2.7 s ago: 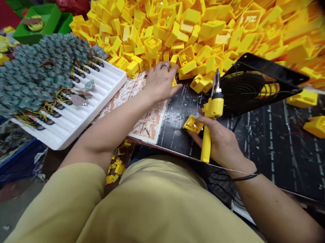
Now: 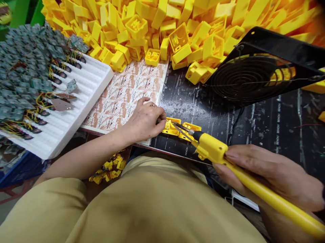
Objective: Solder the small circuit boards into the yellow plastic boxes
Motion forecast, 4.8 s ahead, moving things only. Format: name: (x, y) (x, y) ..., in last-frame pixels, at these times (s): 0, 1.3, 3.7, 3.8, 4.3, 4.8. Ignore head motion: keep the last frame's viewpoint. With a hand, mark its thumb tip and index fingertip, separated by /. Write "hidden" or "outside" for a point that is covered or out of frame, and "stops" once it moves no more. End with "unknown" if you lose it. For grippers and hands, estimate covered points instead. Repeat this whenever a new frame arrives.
yellow soldering gun: (216, 151) (218, 157) (203, 112) (199, 109) (245, 128) (243, 134)
yellow plastic box: (190, 131) (190, 131) (175, 126) (171, 125) (176, 128) (176, 128)
yellow plastic box: (171, 126) (171, 126) (151, 123) (151, 123) (150, 127) (155, 125)
small green circuit board with wired speaker: hidden hidden hidden hidden (156, 122) (166, 122)
left hand: (163, 120)/(162, 122) (160, 128)/(159, 129) (124, 109)/(123, 92) (144, 101)/(142, 86) (156, 115)/(161, 114) (177, 113)/(176, 116)
right hand: (215, 161)/(219, 153) (224, 169)/(226, 156) (181, 134)/(182, 122) (179, 132)/(178, 121) (208, 139)/(215, 143) (210, 145)/(216, 148)

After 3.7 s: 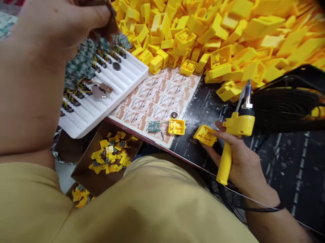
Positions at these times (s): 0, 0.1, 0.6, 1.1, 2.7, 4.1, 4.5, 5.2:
yellow soldering gun: (237, 128) (234, 124) (287, 153) (281, 158) hidden (259, 178) (237, 170) (246, 167)
yellow plastic box: (177, 127) (177, 127) (177, 130) (185, 130) hidden hidden hidden hidden
small green circuit board with wired speaker: hidden hidden (186, 127) (196, 129) hidden hidden hidden hidden
left hand: (157, 107)/(157, 91) (181, 104)/(179, 90) (190, 120)/(191, 120) (211, 123)/(207, 126) (189, 130)/(185, 131) (190, 128)/(185, 130) (188, 129)/(184, 131) (192, 125)/(187, 127)
right hand: (205, 144)/(212, 132) (203, 142)/(209, 131) (239, 155)/(250, 160) (238, 162)/(248, 165) unknown

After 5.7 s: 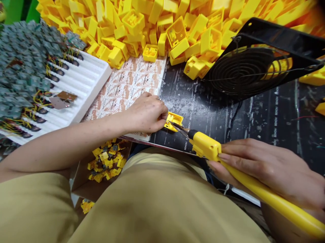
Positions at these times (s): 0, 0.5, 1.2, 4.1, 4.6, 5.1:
yellow soldering gun: (208, 148) (228, 148) (226, 140) hidden hidden (248, 112)
yellow plastic box: (174, 122) (173, 123) (174, 122) (96, 172) hidden hidden
yellow plastic box: (150, 53) (150, 53) (150, 53) (150, 53) (150, 53) (179, 119)
left hand: (162, 119)/(159, 122) (163, 119)/(160, 121) (163, 119)/(160, 122) (106, 154)/(121, 142) (133, 44)/(122, 38) (166, 120)/(172, 107)
right hand: (213, 161)/(217, 162) (223, 157)/(234, 162) (227, 147)/(232, 131) unknown

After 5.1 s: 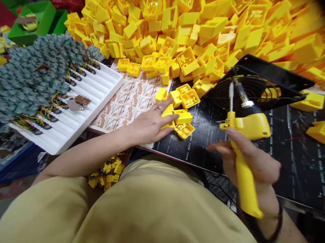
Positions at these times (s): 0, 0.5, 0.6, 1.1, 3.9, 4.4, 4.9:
yellow soldering gun: (246, 130) (223, 106) (231, 115) (209, 130) hidden hidden (198, 161)
yellow plastic box: (184, 130) (193, 121) (195, 133) (186, 142) (196, 142) stops
yellow plastic box: (168, 116) (162, 100) (159, 113) (164, 137) (181, 137) stops
yellow plastic box: hidden hidden hidden (163, 106) (163, 106) (163, 135) (164, 135)
yellow plastic box: (183, 117) (177, 113) stops
left hand: (171, 130)/(177, 119) (169, 114)/(161, 93) (170, 126)/(164, 106) (164, 148)/(169, 123) (149, 119)/(141, 115) (155, 131)/(156, 133) (155, 131)/(152, 135)
right hand: (215, 145)/(220, 132) (188, 130)/(194, 117) (191, 141)/(200, 125) (186, 151)/(190, 139) unknown

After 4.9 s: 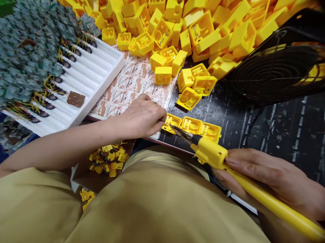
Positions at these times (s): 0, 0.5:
yellow soldering gun: (213, 154) (204, 152)

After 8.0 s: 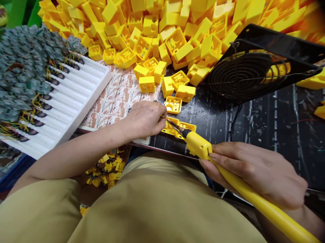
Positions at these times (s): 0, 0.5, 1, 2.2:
yellow soldering gun: (201, 147) (221, 145) (216, 154) (212, 151)
left hand: (161, 118)/(160, 118) (161, 118)/(157, 121) (159, 124)/(156, 127) (160, 125)/(157, 128)
right hand: (203, 161)/(213, 167) (225, 157)/(232, 154) (222, 167)/(227, 157) (221, 163)/(223, 163)

